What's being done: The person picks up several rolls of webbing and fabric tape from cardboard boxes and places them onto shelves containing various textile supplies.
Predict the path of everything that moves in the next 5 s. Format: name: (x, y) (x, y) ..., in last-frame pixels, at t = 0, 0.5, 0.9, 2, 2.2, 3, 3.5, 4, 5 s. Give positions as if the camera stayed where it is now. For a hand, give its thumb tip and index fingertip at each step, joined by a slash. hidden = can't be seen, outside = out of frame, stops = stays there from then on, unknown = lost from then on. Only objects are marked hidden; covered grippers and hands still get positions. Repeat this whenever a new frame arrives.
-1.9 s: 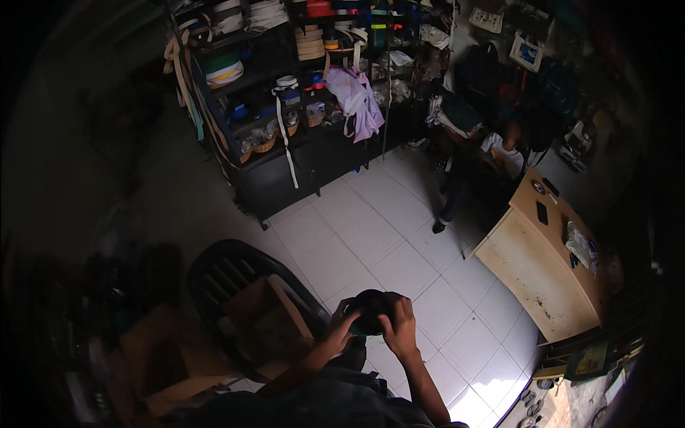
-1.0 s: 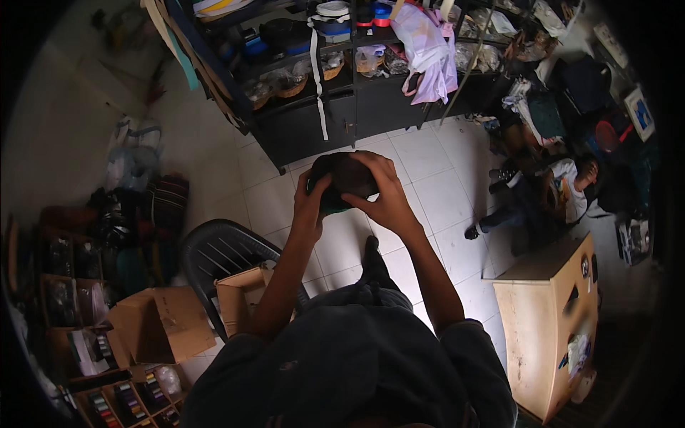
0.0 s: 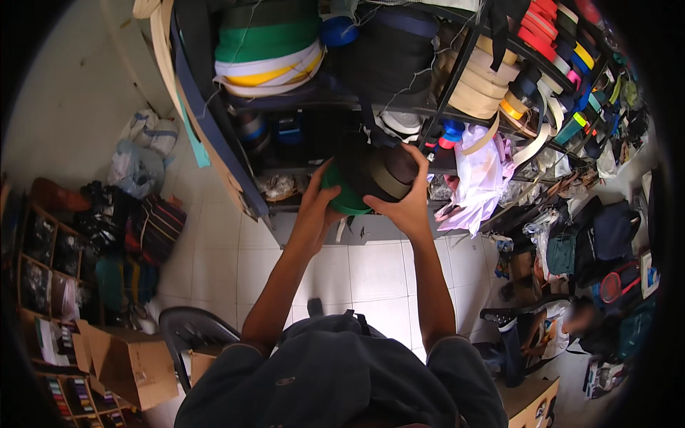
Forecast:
green webbing roll: (344, 192) (345, 44) (340, 11) (342, 7) (342, 7) stops
small dark brown webbing roll: (399, 166) (460, 133) (459, 144) (434, 154) (425, 158) (377, 140) (392, 91) (380, 14) (382, 14)
olive webbing roll: (382, 177) (446, 138) (446, 150) (422, 163) (413, 165) (372, 153) (345, 130) (317, 155) (326, 177)
black webbing roll: (360, 169) (422, 135) (421, 145) (400, 164) (390, 166) (356, 159) (337, 151) (308, 171) (309, 185)
left hand: (336, 187)/(337, 161) (317, 49)/(329, 36) (338, 12)/(315, 8) (356, 16)/(317, 13) (358, 15)/(319, 13) (347, 137)/(357, 142) (323, 130)/(336, 127) (296, 159)/(305, 154) (306, 173)/(313, 167)
right hand: (365, 198)/(403, 145) (424, 153)/(459, 121) (426, 170)/(459, 130) (404, 186)/(431, 139) (397, 190)/(423, 142) (364, 167)/(378, 121) (366, 91)/(381, 77) (369, 6)/(393, 14) (361, 7)/(378, 7)

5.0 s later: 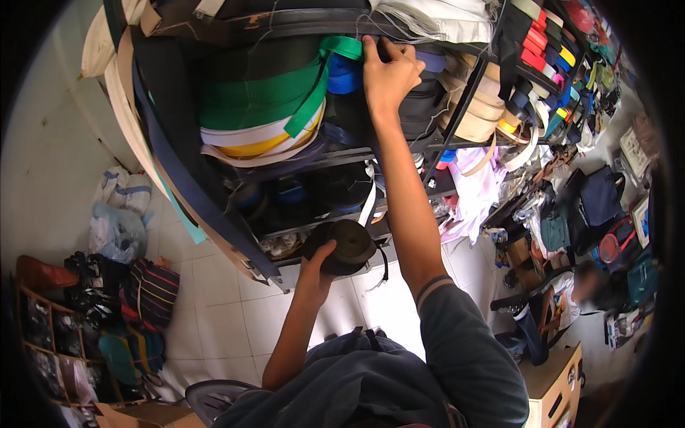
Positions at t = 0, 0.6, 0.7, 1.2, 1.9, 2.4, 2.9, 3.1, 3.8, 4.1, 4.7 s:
olive webbing roll: (350, 242) (403, 226) (426, 230) (524, 241) (548, 192) (549, 145) (528, 122) (531, 125) stops
black webbing roll: (333, 253) (383, 231) (408, 230) (514, 242) (527, 207) (511, 184) (512, 186) (515, 187) (539, 167) (540, 135) (536, 122)
left hand: (329, 242)/(331, 231) (384, 227)/(384, 218) (409, 227)/(408, 218) (509, 229)/(512, 231) (524, 197)/(522, 197) (506, 178)/(503, 177) (507, 183)/(501, 180) (510, 183)/(503, 180) (539, 166)/(530, 161) (537, 142)/(533, 144) (536, 147)/(536, 130)
right hand: (366, 42)/(383, 40) (401, 239)/(407, 193) (418, 253)/(427, 208) (519, 256)/(530, 227) (547, 199)/(551, 188) (546, 152)/(553, 148) (521, 128)/(529, 124) (525, 130)/(533, 121) (545, 167)/(541, 161) (545, 132)/(544, 129) (541, 118)/(543, 119)

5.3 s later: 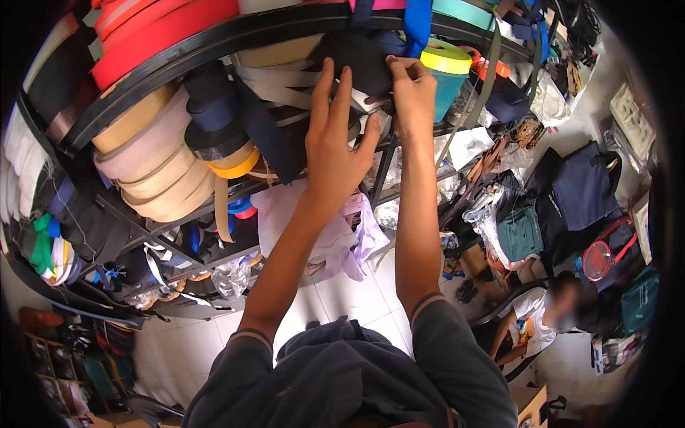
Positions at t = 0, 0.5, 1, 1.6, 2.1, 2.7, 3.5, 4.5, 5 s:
black webbing roll: (355, 64) (370, 61) (373, 69) (359, 55) (359, 54) (361, 56) hidden hidden hidden
left hand: (372, 117)/(350, 70) (364, 88)/(351, 46) (359, 87)/(347, 59) (360, 91)/(336, 61) (364, 91)/(335, 57) (369, 187)/(350, 141) (250, 419)/(252, 417) outside unknown
right hand: (389, 57)/(385, 66) (369, 71)/(401, 72) (363, 76)/(407, 66) (348, 72)/(398, 53) (354, 81)/(391, 58) (377, 120)/(408, 90) (286, 351)/(279, 344) outside outside

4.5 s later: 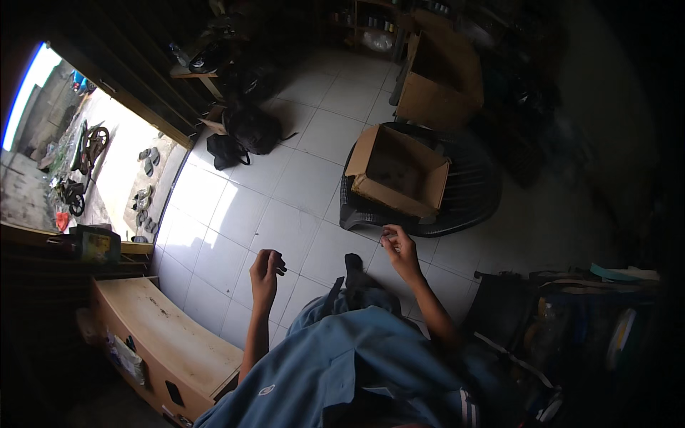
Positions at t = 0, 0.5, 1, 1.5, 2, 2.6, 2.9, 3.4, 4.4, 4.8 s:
cream fabric tape roll: hidden hidden hidden hidden hidden (422, 45) (422, 45) (417, 56) (439, 15) (444, 14)
left hand: (276, 255)/(278, 255) (224, 179)/(232, 187) (255, 68)/(257, 73) (290, 20)/(293, 24) (355, 0)/(357, 5) (416, 20)/(416, 26) (420, 54)/(421, 56) (410, 66)/(418, 66) (435, 22)/(437, 27) (444, 22)/(443, 27)
right hand: (383, 238)/(384, 227) (317, 139)/(312, 138) (326, 89)/(327, 86) (357, 34)/(363, 33) (393, 24)/(397, 27) (427, 31)/(426, 34) (429, 33)/(429, 37) (418, 32)/(418, 35) (429, 28)/(432, 34) (438, 28)/(440, 33)

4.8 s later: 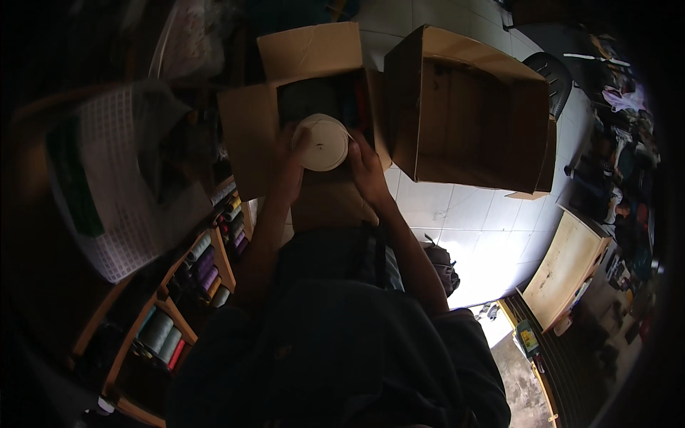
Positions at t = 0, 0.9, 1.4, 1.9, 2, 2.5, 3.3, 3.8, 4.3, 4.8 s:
cream fabric tape roll: (320, 142) (377, 160) (373, 187) (374, 189) (375, 190) (375, 190) (378, 187) (377, 193) (371, 184) (345, 130)
red webbing roll: (361, 105) (361, 105) (361, 105) (361, 105) (361, 105) (361, 105) (361, 105) (350, 101) (341, 98) (259, 267)
dark teal webbing roll: (348, 110) (348, 110) hidden hidden hidden hidden (318, 126) (315, 124) stops
left hand: (305, 129)/(311, 123) (361, 142)/(359, 139) (348, 130)/(352, 86) (360, 121)/(344, 92) (359, 122)/(346, 96) (363, 130)/(340, 101) (296, 119)/(295, 102) (345, 95)/(334, 90) (336, 100)/(326, 89) (236, 271)/(240, 242)
right hand: (350, 142)/(346, 129) (396, 154)/(386, 151) (394, 178)/(385, 172) (393, 178)/(384, 173) (394, 178)/(385, 173) (397, 177)/(388, 172) (398, 175)/(389, 170) (397, 183)/(388, 178) (391, 173)/(385, 167) (356, 117)/(353, 110)

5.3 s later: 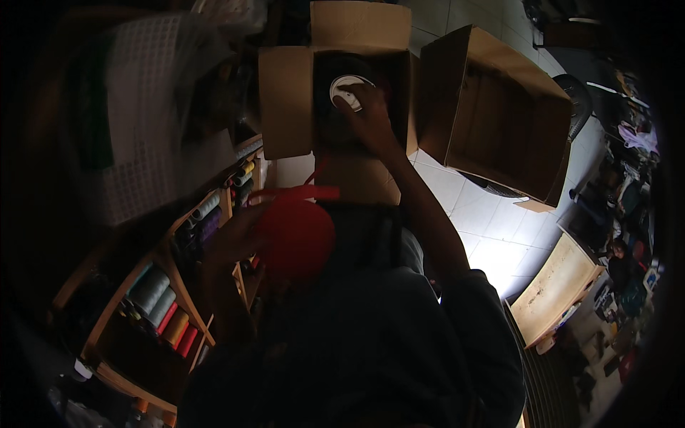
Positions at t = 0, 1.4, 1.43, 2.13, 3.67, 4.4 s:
red webbing roll: (293, 238) (510, 396) (509, 397) (508, 400) (496, 391) (508, 366)
left hand: (271, 239)/(277, 205) (497, 340)/(507, 321) (495, 342)/(506, 322) (520, 320)/(516, 310) (508, 313)/(509, 299) (487, 264)/(490, 247)
right hand: (342, 105)/(341, 94) (498, 336)/(506, 327) (497, 337)/(507, 328) (494, 321)/(497, 306) (491, 324)/(509, 315) (496, 286)/(497, 276)

